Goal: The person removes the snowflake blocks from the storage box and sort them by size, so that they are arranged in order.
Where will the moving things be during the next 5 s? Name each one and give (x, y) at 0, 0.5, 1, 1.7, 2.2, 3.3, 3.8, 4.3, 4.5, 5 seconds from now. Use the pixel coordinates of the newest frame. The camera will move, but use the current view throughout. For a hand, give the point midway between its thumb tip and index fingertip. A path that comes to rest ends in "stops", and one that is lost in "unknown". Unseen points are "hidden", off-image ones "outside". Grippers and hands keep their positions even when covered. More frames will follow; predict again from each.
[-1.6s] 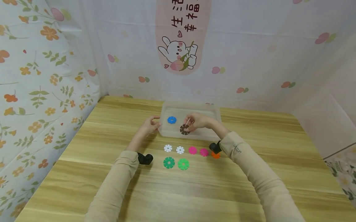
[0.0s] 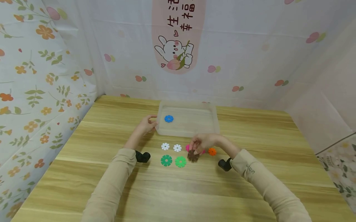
right hand: (196, 153) (197, 157) (199, 155) (192, 141) (187, 131) (178, 121) (173, 119) (172, 117) (172, 116) (171, 119)

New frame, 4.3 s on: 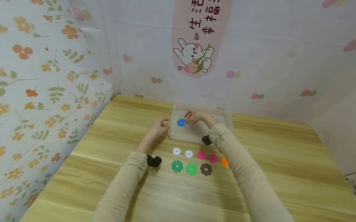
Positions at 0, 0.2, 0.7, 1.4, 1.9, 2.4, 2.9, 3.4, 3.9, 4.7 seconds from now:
blue snowflake block: (182, 123) (182, 123) (181, 123) (182, 123) (182, 123) (185, 124) (189, 125) (196, 129) (202, 131) (209, 135)
right hand: (186, 121) (186, 120) (184, 122) (185, 122) (183, 122) (188, 122) (192, 124) (199, 127) (205, 130) (212, 133)

